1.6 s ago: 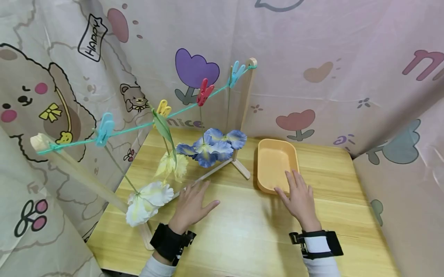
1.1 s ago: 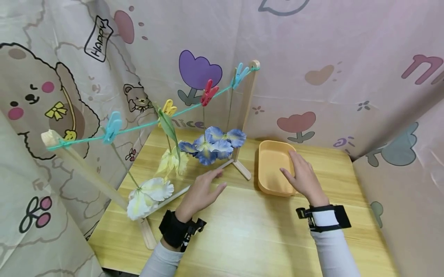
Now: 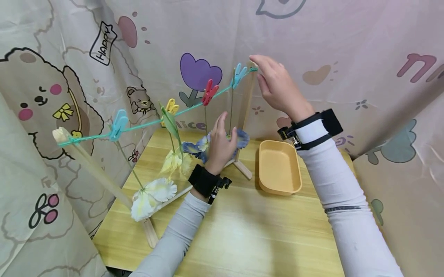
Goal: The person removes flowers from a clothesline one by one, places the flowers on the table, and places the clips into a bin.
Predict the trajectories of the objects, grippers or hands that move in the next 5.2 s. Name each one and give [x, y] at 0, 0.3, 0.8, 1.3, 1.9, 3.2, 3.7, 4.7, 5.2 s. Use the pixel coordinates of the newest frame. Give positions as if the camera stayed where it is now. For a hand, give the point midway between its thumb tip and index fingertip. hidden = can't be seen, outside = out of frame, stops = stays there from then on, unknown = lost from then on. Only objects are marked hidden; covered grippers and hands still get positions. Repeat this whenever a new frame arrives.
light blue clothespin: [239, 75] [239, 75] [239, 80] [242, 81] [253, 67] [283, 147] [276, 169] [272, 178] [272, 179]
blue artificial flower: [241, 138] [241, 138] [239, 146] [241, 150] [245, 150] [249, 234] [238, 246] [238, 248] [238, 249]
left hand: [235, 118] [234, 115] [236, 119] [235, 121] [242, 127] [265, 201] [248, 206] [240, 213] [236, 198]
right hand: [258, 63] [247, 61] [246, 67] [251, 70] [265, 58] [290, 147] [283, 170] [281, 183] [276, 162]

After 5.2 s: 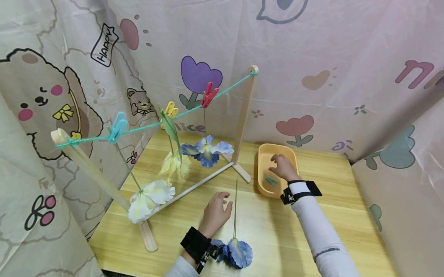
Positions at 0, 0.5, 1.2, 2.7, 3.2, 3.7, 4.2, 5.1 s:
red clothespin: [210, 95] [210, 95] [210, 95] [212, 101] [213, 101] [226, 84] [264, 95] [280, 163]
blue artificial flower: [207, 151] [207, 151] [207, 151] [224, 160] [224, 163] [224, 173] [221, 191] [218, 210]
left hand: [235, 201] [223, 182] [210, 155] [216, 147] [216, 151] [218, 159] [218, 170] [218, 192]
right hand: [275, 166] [263, 137] [234, 94] [213, 93] [219, 96] [238, 85] [276, 96] [287, 161]

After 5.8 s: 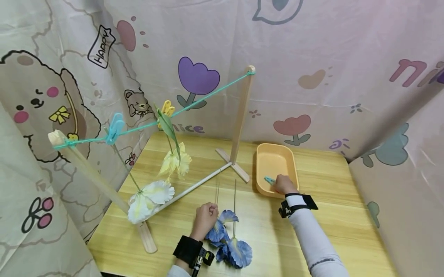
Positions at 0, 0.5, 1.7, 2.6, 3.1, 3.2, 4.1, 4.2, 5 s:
yellow clothespin: [167, 109] [167, 109] [167, 109] [167, 109] [167, 109] [167, 109] [174, 121] stops
yellow artificial flower with leaf: [176, 161] [176, 161] [176, 161] [176, 161] [176, 161] [176, 161] [195, 166] [195, 167] [194, 169]
left hand: [220, 211] [222, 213] [206, 203] [163, 165] [171, 150] [173, 149] [187, 157] [187, 157] [186, 163]
right hand: [282, 190] [283, 192] [263, 138] [198, 101] [173, 100] [171, 100] [177, 117] [177, 118] [183, 112]

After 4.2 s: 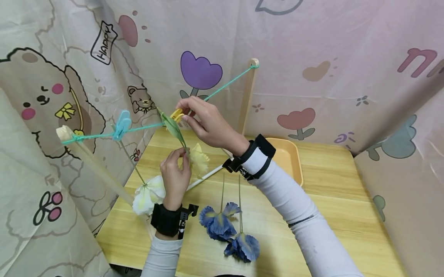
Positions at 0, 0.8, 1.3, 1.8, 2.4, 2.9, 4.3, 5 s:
yellow clothespin: [176, 115] [178, 114] [200, 97] [249, 107] [272, 143] [281, 169] [275, 181] hidden
yellow artificial flower with leaf: [198, 159] [197, 163] [202, 174] [217, 199] [218, 219] [219, 226] [218, 230] [206, 232]
left hand: [190, 152] [190, 158] [197, 168] [212, 183] [217, 202] [217, 208] [212, 209] [209, 191]
right hand: [180, 113] [186, 106] [214, 90] [260, 105] [283, 139] [287, 168] [283, 177] [258, 138]

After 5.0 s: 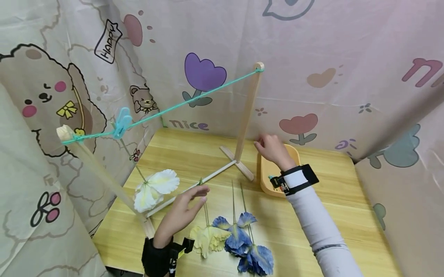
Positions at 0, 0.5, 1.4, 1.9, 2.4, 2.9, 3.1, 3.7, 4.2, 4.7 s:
large light blue clothespin: [123, 122] [123, 122] [120, 123] [123, 130] [127, 127] [166, 114] [195, 118] [260, 146] [280, 169] hidden
white artificial flower: [155, 189] [155, 189] [177, 190] [182, 194] [182, 194] [180, 197] [190, 211] [216, 243] [219, 243] [221, 245]
left hand: [210, 195] [156, 177] [149, 168] [155, 171] [159, 173] [165, 177] [173, 182] [212, 200] [219, 210] [219, 215]
right hand: [260, 142] [215, 110] [118, 118] [126, 124] [133, 123] [177, 111] [206, 114] [264, 143] [284, 166] [284, 181]

